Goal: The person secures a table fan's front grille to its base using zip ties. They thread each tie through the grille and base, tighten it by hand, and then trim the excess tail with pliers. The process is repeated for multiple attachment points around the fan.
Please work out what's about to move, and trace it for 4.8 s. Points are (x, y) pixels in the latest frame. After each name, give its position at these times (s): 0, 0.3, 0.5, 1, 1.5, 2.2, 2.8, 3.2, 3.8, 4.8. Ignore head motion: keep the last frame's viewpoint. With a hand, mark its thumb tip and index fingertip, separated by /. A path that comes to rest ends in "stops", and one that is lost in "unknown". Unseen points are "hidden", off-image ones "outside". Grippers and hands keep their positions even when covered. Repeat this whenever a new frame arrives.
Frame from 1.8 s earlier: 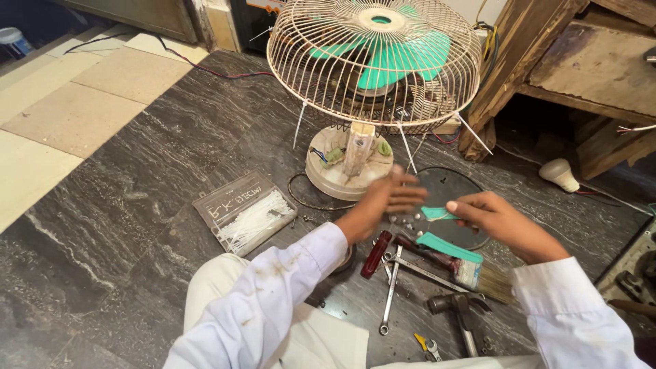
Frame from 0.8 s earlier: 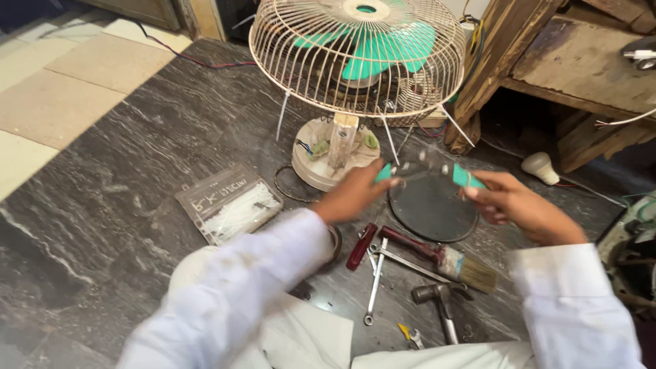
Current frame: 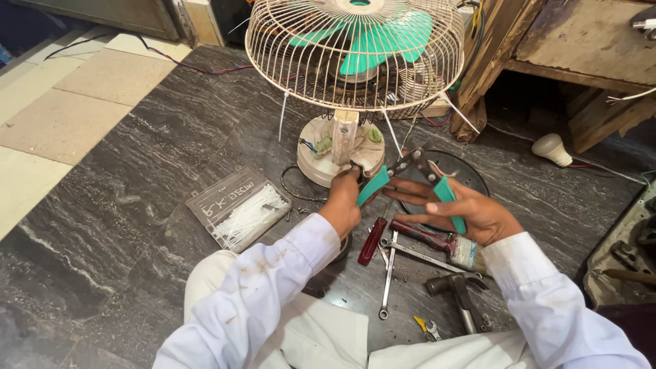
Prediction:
green-handled cutting pliers: (413, 176) (412, 180) (431, 165) (412, 165) (404, 159) (404, 158) (403, 157) (402, 157) (389, 152) (392, 146)
white zip tie: (392, 133) (392, 133) (392, 133) (391, 129) (383, 126) (383, 125) (383, 126) (382, 125) (359, 124) (358, 126)
left hand: (358, 170)/(367, 171) (363, 184)/(371, 183) (378, 178)/(364, 188) (394, 132)/(400, 148) (383, 140)/(380, 152) (384, 141)/(383, 152) (385, 141)/(386, 150) (382, 141)/(380, 152) (353, 140)/(353, 151) (352, 143)/(357, 156)
right hand: (430, 208)/(413, 163) (405, 197)/(392, 160) (420, 190)/(417, 144) (411, 192)/(399, 152) (409, 187)/(390, 150) (407, 186)/(390, 145) (406, 184)/(389, 151) (409, 183)/(395, 143) (396, 184)/(376, 154) (402, 175)/(383, 151)

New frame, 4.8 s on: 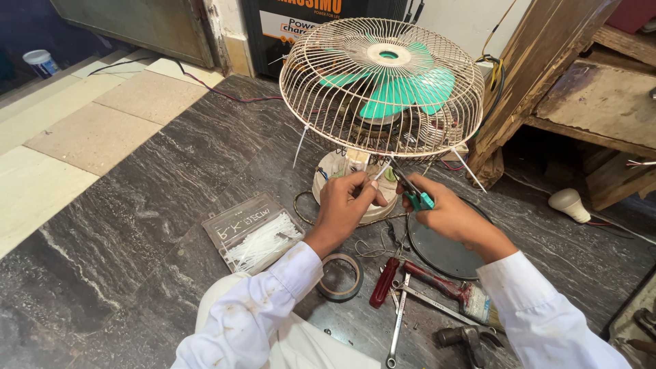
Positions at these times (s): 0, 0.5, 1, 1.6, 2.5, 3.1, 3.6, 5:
green-handled cutting pliers: (412, 190) (415, 183) (411, 182) (405, 187) (407, 197) (415, 208) (418, 201) (405, 183)
left hand: (374, 184)/(377, 197) (373, 186)/(375, 201) (391, 166)/(384, 161) (386, 170)/(393, 174) (383, 170)/(393, 166) (383, 171)/(399, 173) (382, 170)/(398, 169) (384, 178)/(391, 180)
right hand: (419, 219)/(402, 193) (429, 207)/(423, 174) (428, 211)/(430, 185) (420, 215)/(406, 197) (417, 221)/(403, 176) (406, 224)/(405, 171) (404, 219)/(406, 172) (416, 201)/(400, 178)

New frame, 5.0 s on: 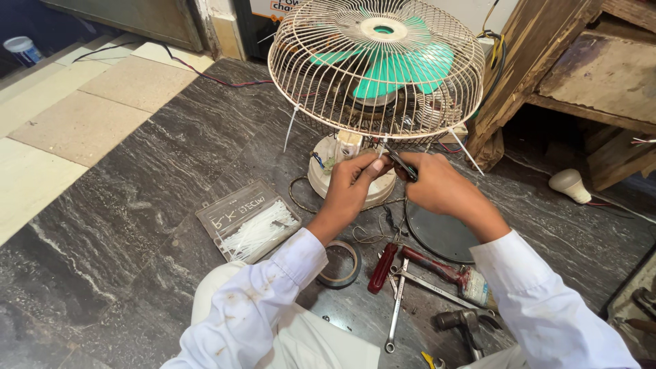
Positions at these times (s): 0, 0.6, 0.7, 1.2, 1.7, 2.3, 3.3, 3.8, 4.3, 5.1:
green-handled cutting pliers: (403, 167) (404, 167) (404, 166) (404, 169) (403, 172) (407, 175) (421, 164) (443, 201) (458, 185) (475, 194)
left hand: (382, 163)/(389, 164) (383, 162)/(392, 164) (382, 161)/(392, 165) (380, 160)/(390, 167) (379, 158)/(386, 165) (381, 159)/(385, 163) (374, 161)/(386, 157) (428, 183)/(432, 168) (431, 174)/(447, 171) (497, 237)/(489, 163)
right hand: (414, 185)/(398, 162) (415, 184)/(400, 164) (414, 185)/(401, 165) (405, 186)/(406, 187) (405, 193)/(406, 166) (418, 200)/(405, 194) (436, 209)/(399, 174) (432, 227)/(424, 162) (433, 203)/(442, 169) (465, 202)/(473, 165)

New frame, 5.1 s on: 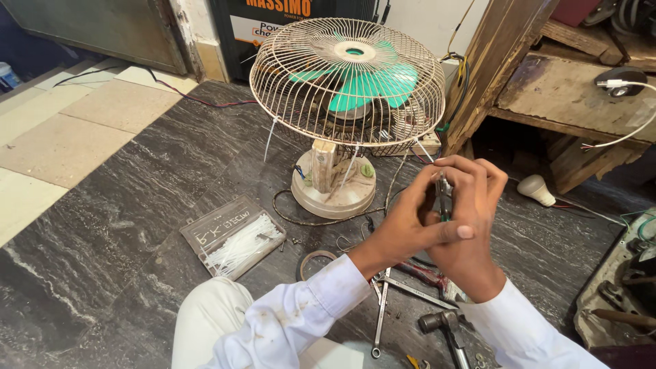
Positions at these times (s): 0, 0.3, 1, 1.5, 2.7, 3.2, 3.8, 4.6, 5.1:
green-handled cutting pliers: (444, 198) (443, 201) (437, 182) (403, 203) (408, 170) (406, 171) (397, 178) (461, 206) (439, 219)
white zip tie: (424, 152) (424, 152) (424, 152) (424, 152) (424, 152) (424, 152) (424, 152) (424, 152) (399, 153)
left hand: (463, 234)/(455, 170) (464, 229)/(462, 176) (424, 194)/(403, 158) (379, 210)/(377, 181) (371, 175)/(378, 173) (372, 174)/(378, 175) (370, 184)/(376, 187) (419, 165)/(426, 166) (405, 161)/(410, 170)
right hand: (436, 206)/(440, 171) (433, 203)/(441, 171) (420, 212)/(415, 196) (394, 234)/(389, 210) (423, 187)/(382, 156) (422, 185)/(385, 162) (414, 193)/(391, 175) (460, 232)/(447, 187) (444, 243)/(418, 208)

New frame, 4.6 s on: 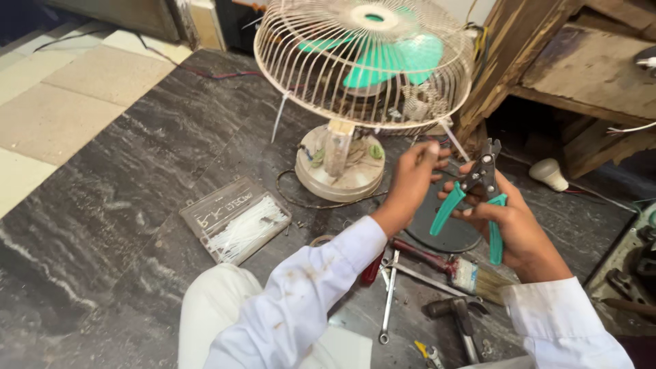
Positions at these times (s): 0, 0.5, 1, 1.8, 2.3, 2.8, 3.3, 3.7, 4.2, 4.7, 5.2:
green-handled cutting pliers: (478, 192) (452, 204) (422, 161) (426, 182) (424, 162) (422, 155) (421, 153) (422, 154) (426, 186) (450, 183) (442, 165)
table fan with green blades: (362, 80) (357, 82) (347, 84) (350, 85) (350, 85) (350, 85) (350, 85) (350, 85) (350, 85) (346, 78) (340, 78)
white zip tie: (455, 141) (421, 136) (376, 145) (382, 148) (378, 142) (376, 144) (374, 143) (376, 144) (363, 176) hidden hidden
left hand: (433, 147)/(439, 147) (419, 142)/(423, 151) (380, 153)/(386, 163) (385, 162)/(389, 163) (388, 150)/(392, 159) (388, 152)/(396, 160) (389, 152)/(393, 160) (390, 153)/(395, 157) (377, 178)/(376, 168) (412, 131)/(422, 95) (385, 154)/(385, 145)
right hand: (475, 218)/(463, 171) (457, 228)/(430, 191) (417, 183)/(405, 160) (413, 213)/(403, 165) (439, 182)/(415, 156) (440, 167)/(412, 142) (439, 167)/(409, 149) (436, 169)/(408, 146) (430, 202)/(412, 196) (439, 193)/(436, 166) (436, 171)/(437, 144)

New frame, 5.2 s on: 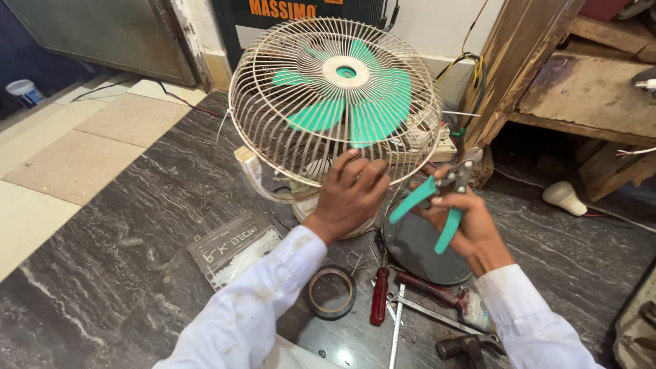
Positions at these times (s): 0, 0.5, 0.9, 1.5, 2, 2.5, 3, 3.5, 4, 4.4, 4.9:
green-handled cutting pliers: (443, 195) (404, 258) (436, 231) (423, 225) (417, 232) (396, 241) (384, 236) (399, 230) (419, 225) (408, 224) (385, 225)
table fan with green blades: (336, 115) (323, 126) stops
white zip tie: (461, 114) (461, 114) (461, 114) (461, 114) (461, 114) (461, 114) (461, 114) (461, 114) (461, 114) (422, 192) (420, 195)
left hand: (384, 186)/(383, 176) (246, 185)/(253, 188) (228, 196)/(234, 194) (404, 229)/(394, 239) (388, 232)/(380, 240) (381, 213)/(378, 223) (385, 196)/(379, 222) (388, 200)/(400, 223) (422, 241)/(430, 239) (480, 231)/(483, 216) (453, 209)/(462, 215)
right hand: (436, 201)/(437, 174) (397, 275)/(376, 256) (435, 243)/(425, 213) (417, 227)/(420, 213) (414, 245)/(403, 209) (382, 252)/(379, 227) (376, 220)/(372, 224) (393, 215)/(387, 217) (415, 215)/(399, 209) (401, 206)/(393, 205) (379, 200)/(382, 205)

